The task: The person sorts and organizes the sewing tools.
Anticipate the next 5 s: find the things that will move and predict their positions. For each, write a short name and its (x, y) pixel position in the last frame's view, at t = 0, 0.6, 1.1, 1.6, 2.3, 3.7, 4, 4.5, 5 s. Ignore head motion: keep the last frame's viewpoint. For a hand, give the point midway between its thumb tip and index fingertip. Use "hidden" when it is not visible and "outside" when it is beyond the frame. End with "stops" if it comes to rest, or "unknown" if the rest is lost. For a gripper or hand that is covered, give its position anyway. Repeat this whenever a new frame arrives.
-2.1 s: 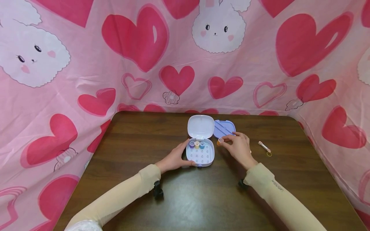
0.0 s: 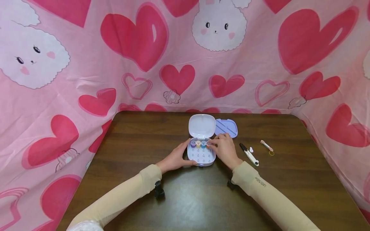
right hand: (208, 146) (208, 146) (208, 146) (211, 144) (223, 138) (230, 134) (232, 134) (233, 136) (235, 138)

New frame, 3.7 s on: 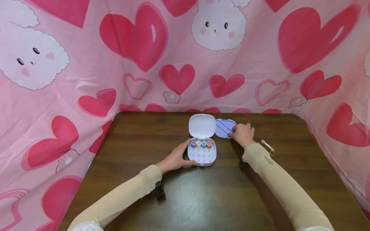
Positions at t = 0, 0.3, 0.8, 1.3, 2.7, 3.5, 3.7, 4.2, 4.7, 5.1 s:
purple divided tray: (226, 128) (227, 129) (227, 132) (228, 134) (226, 148) (207, 151) (204, 151) stops
right hand: (231, 134) (232, 134) (233, 136) (235, 138) (234, 154) (215, 156) (212, 157) (209, 157) stops

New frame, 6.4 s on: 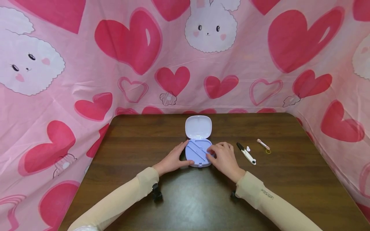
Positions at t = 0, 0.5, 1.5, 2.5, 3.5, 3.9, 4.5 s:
right hand: (207, 155) (214, 153) (245, 147) (270, 146) stops

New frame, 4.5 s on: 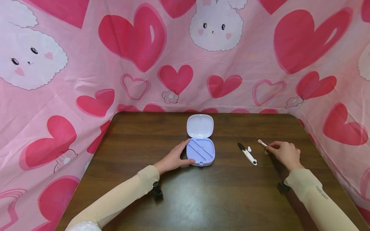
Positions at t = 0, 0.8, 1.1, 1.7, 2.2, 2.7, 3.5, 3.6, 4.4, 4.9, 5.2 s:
small needle tube: (264, 144) (266, 144) (264, 142) (255, 142) (245, 140) (232, 140) (215, 140) (213, 140) (206, 142) stops
right hand: (269, 148) (272, 147) (270, 145) (261, 145) (251, 143) (237, 143) (219, 143) (217, 143) (210, 144) stops

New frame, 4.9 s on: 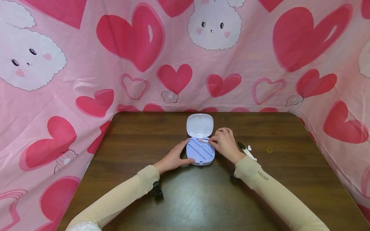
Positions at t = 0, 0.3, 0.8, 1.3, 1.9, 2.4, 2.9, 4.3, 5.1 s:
right hand: (209, 144) (209, 143) (211, 143) (220, 143) (236, 143) (253, 145) (268, 147) (271, 150) (268, 147)

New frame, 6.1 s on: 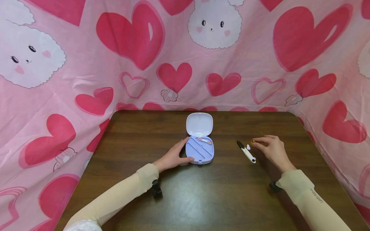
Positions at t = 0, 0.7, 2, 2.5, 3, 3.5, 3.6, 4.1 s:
gold thimble ring: (253, 141) (238, 139) (215, 145) (211, 146) stops
right hand: (255, 143) (241, 140) (215, 146) (211, 148) stops

